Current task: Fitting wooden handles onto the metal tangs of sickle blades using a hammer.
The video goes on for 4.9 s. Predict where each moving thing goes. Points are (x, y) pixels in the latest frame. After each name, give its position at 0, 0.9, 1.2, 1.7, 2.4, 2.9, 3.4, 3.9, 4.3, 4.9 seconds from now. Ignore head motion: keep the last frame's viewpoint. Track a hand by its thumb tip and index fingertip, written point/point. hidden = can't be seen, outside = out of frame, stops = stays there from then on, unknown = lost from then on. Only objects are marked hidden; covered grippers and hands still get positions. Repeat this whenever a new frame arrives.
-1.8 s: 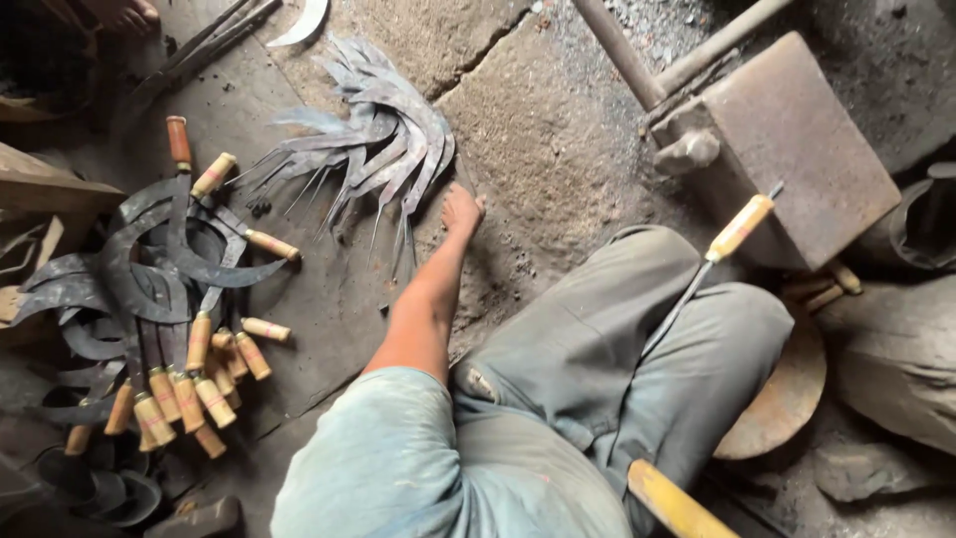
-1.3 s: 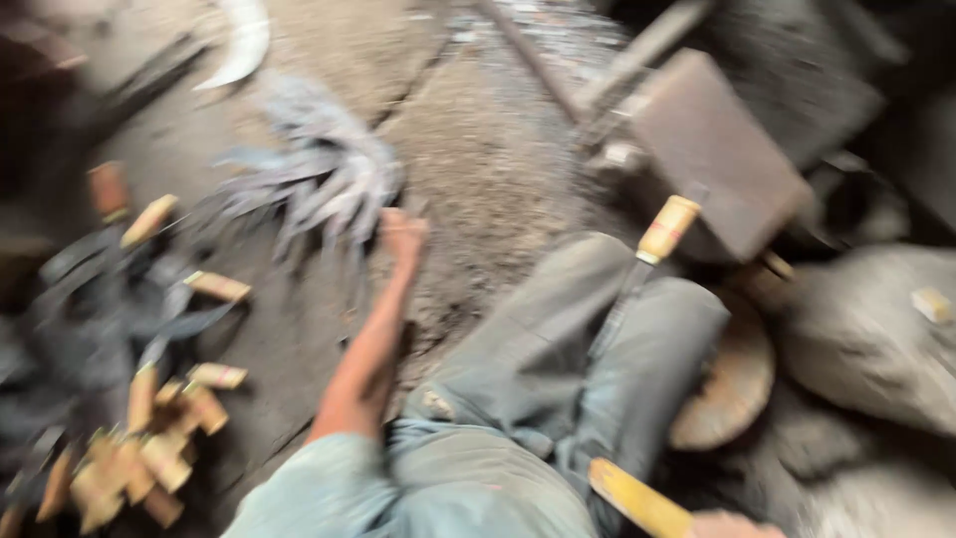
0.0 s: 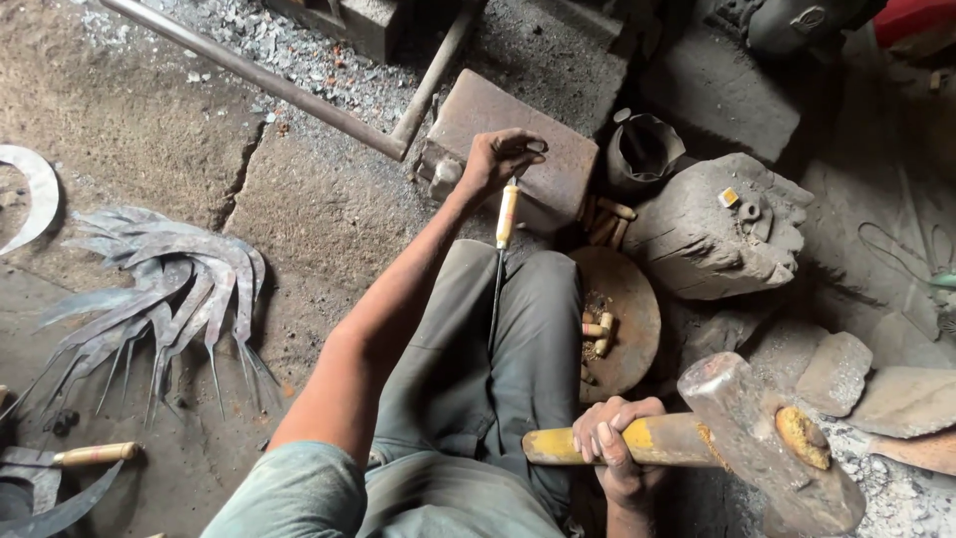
yellow-handled hammer: (690, 439) (592, 236) (638, 278) (717, 262) (562, 185) (633, 195) (572, 256) (637, 271) (735, 45) (541, 159)
sickle with wooden handle: (500, 262) (500, 262) (500, 262) (501, 252) (510, 207) (507, 211) (479, 221) (467, 203) (484, 240) (477, 236)
short metal tube: (532, 146) (493, 157) (364, 126) (333, 339) stops
left hand: (538, 157)/(541, 142) (486, 164)/(501, 156) (382, 134)/(386, 136) (521, 212)/(503, 216) (520, 181)/(503, 183) (541, 187)/(525, 198) (520, 187)/(511, 194) (498, 172)/(485, 176) (504, 170)/(513, 202) (497, 162)/(497, 193)
right hand: (601, 428)/(619, 422) (560, 272)/(572, 274) (591, 304)/(602, 304) (720, 302)/(654, 269) (552, 185)/(560, 202) (615, 199)/(605, 220) (571, 284)/(568, 275) (620, 271)/(613, 280) outside/(713, 34) (516, 146)/(528, 158)

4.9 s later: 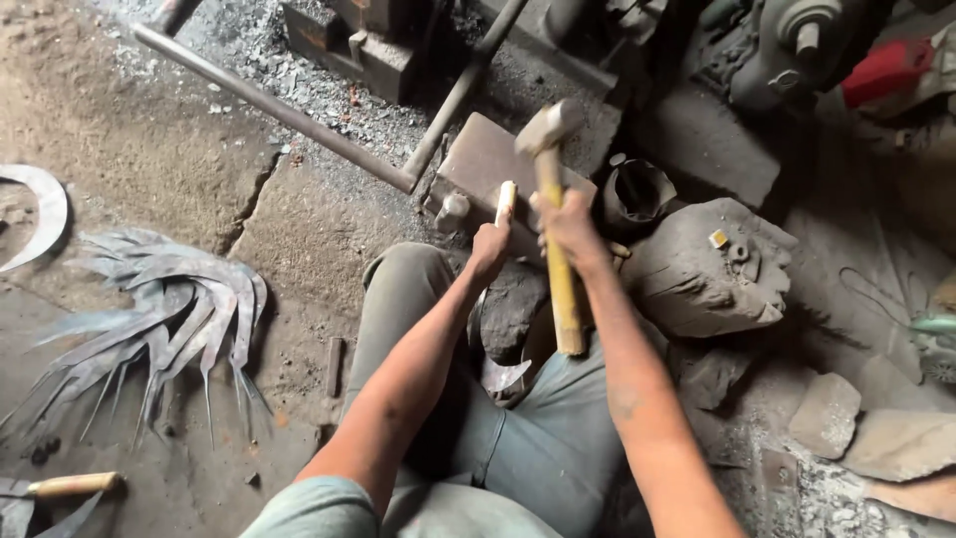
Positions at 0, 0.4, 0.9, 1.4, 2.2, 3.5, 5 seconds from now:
yellow-handled hammer: (553, 206) (577, 242) (585, 238) (675, 160) (626, 157) (577, 286) (572, 310)
sickle with wooden handle: (487, 272) (485, 266) (495, 173) (501, 158) (494, 153) (553, 281) (539, 266)
left hand: (505, 207)/(502, 236) (492, 179)/(491, 207) (406, 123)/(409, 132) (434, 137)/(423, 140) (445, 142)/(434, 148) (460, 303)/(476, 286) (500, 274)/(488, 292)
right hand: (531, 193)/(541, 204) (562, 218)/(563, 233) (585, 210)/(574, 219) (640, 182)/(649, 178) (543, 207)/(549, 206) (556, 289)/(571, 289) (551, 316)/(567, 310)

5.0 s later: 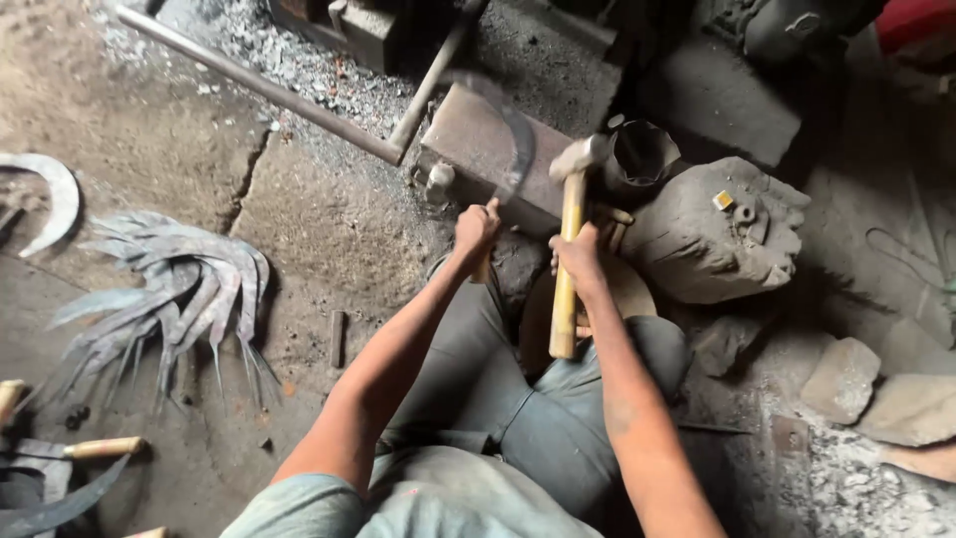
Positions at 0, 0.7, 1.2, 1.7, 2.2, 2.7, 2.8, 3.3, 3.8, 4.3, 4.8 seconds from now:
yellow-handled hammer: (571, 227) (715, 190) (581, 201) (549, 182) (565, 175) (577, 166) (566, 173) (572, 180) (577, 185) (571, 185) (553, 163)
sickle with wooden handle: (515, 176) (520, 172) (520, 185) (501, 170) (480, 179) (471, 174) (470, 169) (457, 172) (443, 168) (505, 178) (516, 181)
left hand: (497, 202)/(488, 221) (513, 209)/(512, 234) (520, 217)/(512, 247) (506, 225)/(502, 249) (495, 237)/(495, 262) (488, 237)/(490, 263) (485, 236)/(487, 262) (476, 237)/(479, 261) (468, 230)/(469, 256) (473, 229)/(460, 242) (481, 224)/(485, 253)
right hand: (550, 236)/(566, 229) (691, 174)/(737, 171) (559, 206)/(572, 207) (549, 186)/(559, 192) (548, 193)/(560, 191) (571, 173)/(580, 181) (553, 187)/(566, 189) (559, 194)/(576, 192) (555, 205)/(569, 202) (551, 199)/(565, 201) (545, 172)/(548, 185)

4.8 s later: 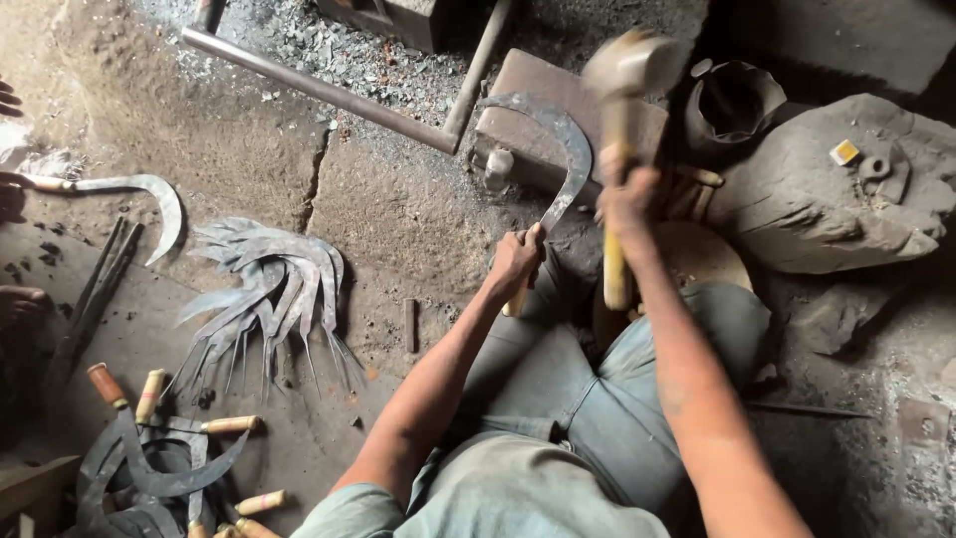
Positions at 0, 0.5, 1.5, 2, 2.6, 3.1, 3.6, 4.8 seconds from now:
yellow-handled hammer: (617, 157) (583, 129) (616, 175) (616, 184) (633, 169) (643, 157) (641, 167) (753, 123)
sickle with wooden handle: (572, 182) (565, 218) (385, 157) (267, 288) outside outside outside hidden
bare sickle blade: hidden hidden hidden hidden (300, 283) (300, 283) (304, 277) (588, 179)
left hand: (536, 224)/(540, 255) (547, 233)/(543, 265) (420, 224)/(418, 246) (328, 352)/(319, 350) outside (343, 318)/(325, 312) (334, 297)/(325, 297) (560, 209)/(568, 234)
right hand: (607, 168)/(612, 181) (582, 134)/(581, 162) (588, 186)/(600, 187) (587, 143)/(595, 147) (604, 155)/(621, 145) (618, 175)/(635, 174) (614, 185)/(627, 186) (680, 170)/(692, 173)

